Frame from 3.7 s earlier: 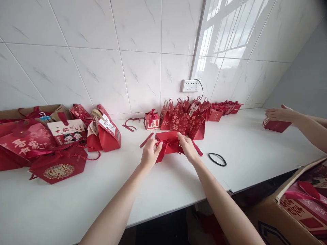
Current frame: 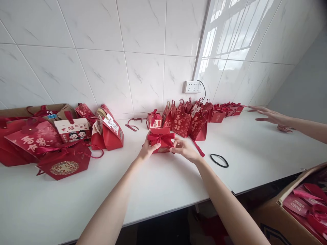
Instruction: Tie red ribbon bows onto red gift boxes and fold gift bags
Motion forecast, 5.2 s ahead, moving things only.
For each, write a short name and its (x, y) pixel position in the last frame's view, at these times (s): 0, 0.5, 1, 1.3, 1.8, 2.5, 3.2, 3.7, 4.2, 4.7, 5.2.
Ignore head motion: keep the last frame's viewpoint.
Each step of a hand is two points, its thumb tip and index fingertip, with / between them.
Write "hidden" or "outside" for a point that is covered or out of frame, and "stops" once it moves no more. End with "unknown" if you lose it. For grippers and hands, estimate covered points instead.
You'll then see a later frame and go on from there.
red gift box with ribbon bow and gold emblem: (161, 140) (162, 140) (161, 140) (161, 139) (162, 140) (168, 143) (166, 141) (174, 130) (188, 127) (196, 133) (259, 160)
right hand: (169, 150)/(175, 150) (171, 143)/(174, 149) (171, 146)/(176, 149) (171, 148)/(176, 148) (170, 148)/(176, 148) (174, 141)/(175, 129) (172, 148)/(175, 126) (176, 140)/(187, 124) (190, 136)/(193, 124) (201, 146)/(199, 132) (248, 171)/(254, 149)

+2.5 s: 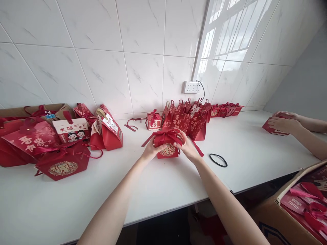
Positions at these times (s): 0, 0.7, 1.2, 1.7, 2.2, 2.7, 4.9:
red gift box with ribbon bow and gold emblem: (167, 144) (166, 141) (174, 130) (187, 127) (195, 133) (246, 155) outside
left hand: (167, 144)/(165, 135) (166, 149)/(160, 132) (156, 143)/(155, 132) (154, 142)/(157, 140) (155, 144)/(158, 141) (156, 143)/(158, 142) (157, 144)/(158, 144)
right hand: (174, 141)/(175, 129) (172, 148)/(175, 126) (176, 140)/(186, 124) (189, 136)/(193, 125) (200, 146)/(198, 132) (247, 170)/(253, 149) outside

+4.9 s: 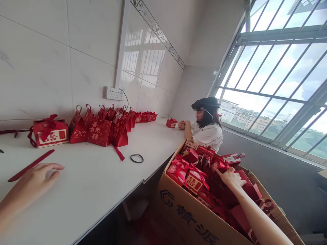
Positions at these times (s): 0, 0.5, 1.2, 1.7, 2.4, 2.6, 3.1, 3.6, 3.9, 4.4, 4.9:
left hand: (55, 170)/(59, 170) (56, 171)/(59, 171) (57, 172)/(60, 171) (57, 171)/(60, 170) (54, 172)/(59, 170) (58, 171)/(61, 166) (148, 177)/(152, 163) (146, 163)/(148, 157) (147, 175)/(146, 168) (143, 183)/(143, 168) (139, 184)/(143, 170)
right hand: (217, 167)/(230, 170) (221, 172)/(232, 173) (173, 147)/(176, 150) (143, 141)/(146, 145) (151, 139)/(154, 134) (152, 146)/(155, 141) (124, 142)/(127, 133) (133, 141)/(135, 135) (130, 140)/(133, 133) (128, 141)/(130, 134) (128, 143)/(129, 136)

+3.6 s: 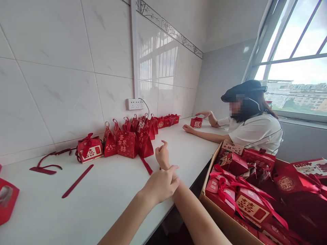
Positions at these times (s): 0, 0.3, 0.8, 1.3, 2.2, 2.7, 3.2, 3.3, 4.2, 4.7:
red gift bag with white flap and gold loop: (6, 200) (6, 200) (6, 200) (6, 200) (6, 200) (6, 200) (6, 200) outside (114, 183) (116, 182)
left hand: (178, 178)/(178, 168) (182, 196)/(178, 183) (178, 205)/(174, 183) (172, 203)/(175, 184) (179, 209)/(183, 188) (195, 217)/(184, 186) (23, 172)/outside outside (89, 181)/(88, 175) (91, 177)/(92, 171)
right hand: (159, 149)/(160, 141) (156, 148)/(158, 140) (154, 149)/(154, 142) (154, 151)/(154, 143) (155, 150)/(155, 142) (157, 150)/(157, 143) (147, 156)/(147, 155) (140, 158)/(140, 157) (101, 159)/(104, 153) (98, 161)/(102, 166)

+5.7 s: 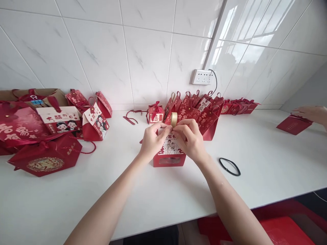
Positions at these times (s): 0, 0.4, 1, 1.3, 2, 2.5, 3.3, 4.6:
left hand: (171, 126)/(171, 132) (171, 126)/(171, 132) (170, 131)/(170, 132) (170, 131)/(169, 132) (170, 132)/(169, 130) (169, 131)/(168, 129) (172, 134)/(168, 131) (170, 131)/(168, 130)

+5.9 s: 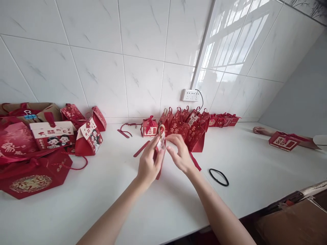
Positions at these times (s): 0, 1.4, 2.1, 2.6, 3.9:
red gift bag with white flap and gold loop: (160, 151) (170, 164) (170, 163) (198, 164) hidden
left hand: (161, 151)/(160, 137) (168, 154)/(163, 150) (168, 155)/(163, 150) (155, 153)/(158, 158) unknown
right hand: (164, 146)/(165, 139) (175, 140)/(174, 144) (174, 148)/(175, 144) (220, 149)/(217, 151) unknown

